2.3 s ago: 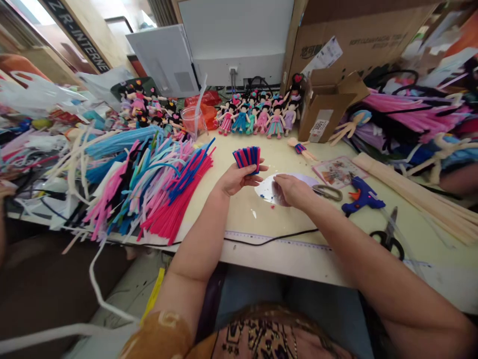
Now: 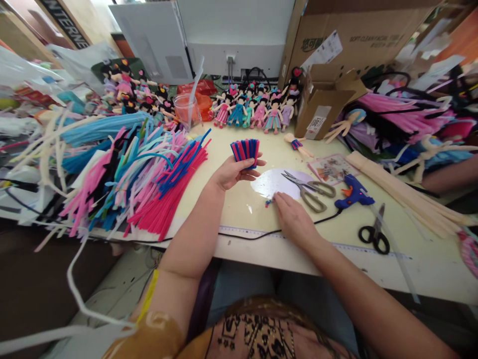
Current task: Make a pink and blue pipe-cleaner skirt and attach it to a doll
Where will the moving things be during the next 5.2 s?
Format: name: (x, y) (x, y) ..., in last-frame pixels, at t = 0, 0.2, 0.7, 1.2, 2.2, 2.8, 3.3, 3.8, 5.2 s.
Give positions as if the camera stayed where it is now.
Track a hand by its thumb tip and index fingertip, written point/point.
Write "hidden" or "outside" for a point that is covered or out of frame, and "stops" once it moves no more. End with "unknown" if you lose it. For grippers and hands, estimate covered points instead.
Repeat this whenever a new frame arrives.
pink and blue pipe-cleaner skirt: (246, 153) (246, 152) (247, 152) (245, 154) (258, 163) (264, 165) (272, 175) stops
left hand: (254, 159)/(260, 155) (255, 159)/(260, 155) (256, 160)/(262, 155) (256, 161)/(261, 156) (268, 169)/(269, 168) (273, 177)/(276, 172) (280, 190)/(280, 189) (276, 189)/(279, 186) (273, 185)/(274, 185)
right hand: (280, 206)/(272, 194) (272, 207)/(273, 196) (267, 202)/(266, 199) (273, 189)/(271, 192) (338, 70)/(337, 76) (285, 171)/(284, 167) (269, 172)/(267, 164) (287, 159)/(281, 165) (273, 150)/(273, 155)

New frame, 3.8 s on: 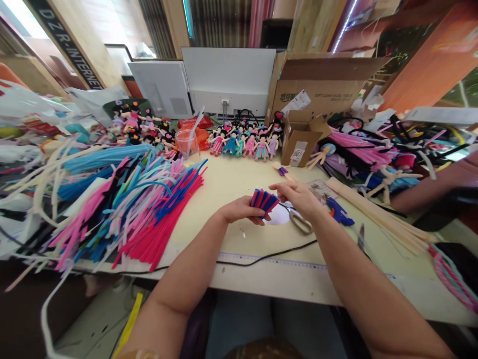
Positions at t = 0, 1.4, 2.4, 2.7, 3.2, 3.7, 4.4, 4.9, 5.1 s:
pink and blue pipe-cleaner skirt: (263, 201) (260, 200) (258, 196) (254, 195) (253, 195) (254, 195) (253, 193) (251, 190) (251, 186)
left hand: (267, 214)/(270, 211) (264, 210)/(265, 210) (261, 205)/(261, 205) (260, 201)/(258, 202) (259, 199)/(257, 204) (260, 200)/(258, 204) (259, 197)/(257, 201) (259, 197)/(258, 197) (259, 198)/(259, 192)
right hand: (275, 187)/(270, 192) (263, 179)/(262, 183) (276, 173)/(279, 177) (309, 110)/(314, 112) (299, 112)/(301, 125) (299, 128)/(300, 126) (303, 121)/(300, 123) (299, 108)/(294, 107) (295, 128)/(289, 127)

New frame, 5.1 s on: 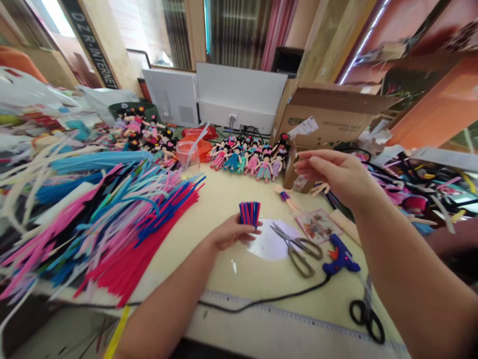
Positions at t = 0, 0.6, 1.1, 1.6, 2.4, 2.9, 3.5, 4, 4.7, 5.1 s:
pink and blue pipe-cleaner skirt: (249, 214) (261, 220) (266, 218) (266, 218) (254, 208) (245, 200) (237, 198) (235, 196) (240, 198) (243, 198)
bald pipe-cleaner doll with striped top: (285, 196) (285, 196) (285, 196) (285, 196) (285, 196) (285, 196) (283, 198) (276, 202) (297, 188) (299, 189)
grey-handled metal scissors: (294, 245) (294, 245) (294, 245) (294, 245) (294, 245) (294, 245) (294, 245) (294, 245) (294, 245) (297, 255)
left hand: (257, 232)/(258, 222) (265, 235)/(269, 223) (263, 230)/(265, 223) (263, 228)/(264, 225) (255, 219)/(255, 218) (245, 212)/(243, 210) (242, 209)/(237, 207) (239, 208)/(235, 207) (243, 210)/(241, 209) (244, 211)/(242, 208)
right hand: (305, 163)/(298, 160) (259, 240)/(260, 226) (275, 228)/(277, 227) (277, 227)/(279, 226) (310, 223)/(304, 230) (319, 152)/(325, 142) (284, 203)/(288, 200) (272, 209)/(278, 207) (296, 188)/(304, 188) (281, 234)/(281, 230)

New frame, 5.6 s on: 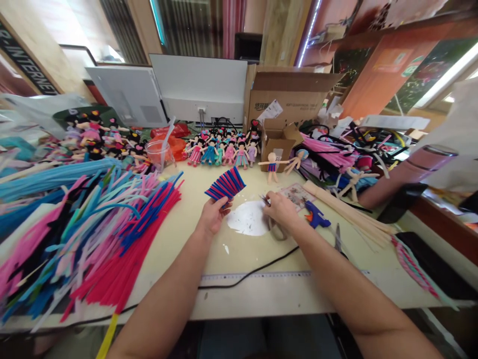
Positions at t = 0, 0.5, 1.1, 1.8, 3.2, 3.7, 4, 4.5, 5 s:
pink and blue pipe-cleaner skirt: (226, 185) (243, 193) (256, 194) (244, 200) (244, 209) (243, 211) (245, 214) stops
grey-handled metal scissors: (274, 221) (288, 208) stops
left hand: (229, 197)/(227, 196) (244, 206)/(244, 203) (251, 214)/(249, 208) (252, 211)/(250, 205) (251, 212)/(249, 206) (250, 216)/(250, 208) stops
right hand: (270, 205)/(268, 200) (249, 200)/(250, 206) (263, 198)/(260, 201) (253, 206)/(256, 212) (254, 211)/(255, 215) (252, 212)/(255, 217) (253, 215)/(257, 220) (252, 216)/(253, 219) (251, 219)/(256, 220)

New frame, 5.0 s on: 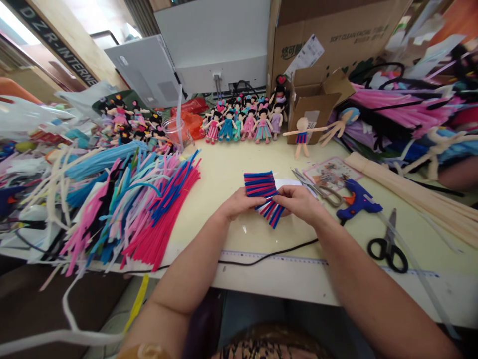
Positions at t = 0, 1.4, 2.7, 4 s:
pink and blue pipe-cleaner skirt: (264, 195) (263, 201) (269, 215) (268, 214)
left hand: (268, 201)/(271, 191) (254, 184)/(254, 181) (266, 201)/(265, 201) (259, 191)/(259, 196)

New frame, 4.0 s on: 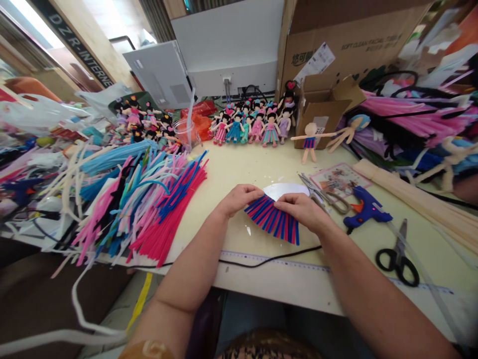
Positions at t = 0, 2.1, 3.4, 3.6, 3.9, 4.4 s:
pink and blue pipe-cleaner skirt: (273, 217) (266, 224) (274, 213) (274, 213) (274, 214) (275, 217)
right hand: (272, 204)/(276, 210) (353, 274)/(344, 264) (272, 195)/(275, 199) (272, 196)/(277, 201) stops

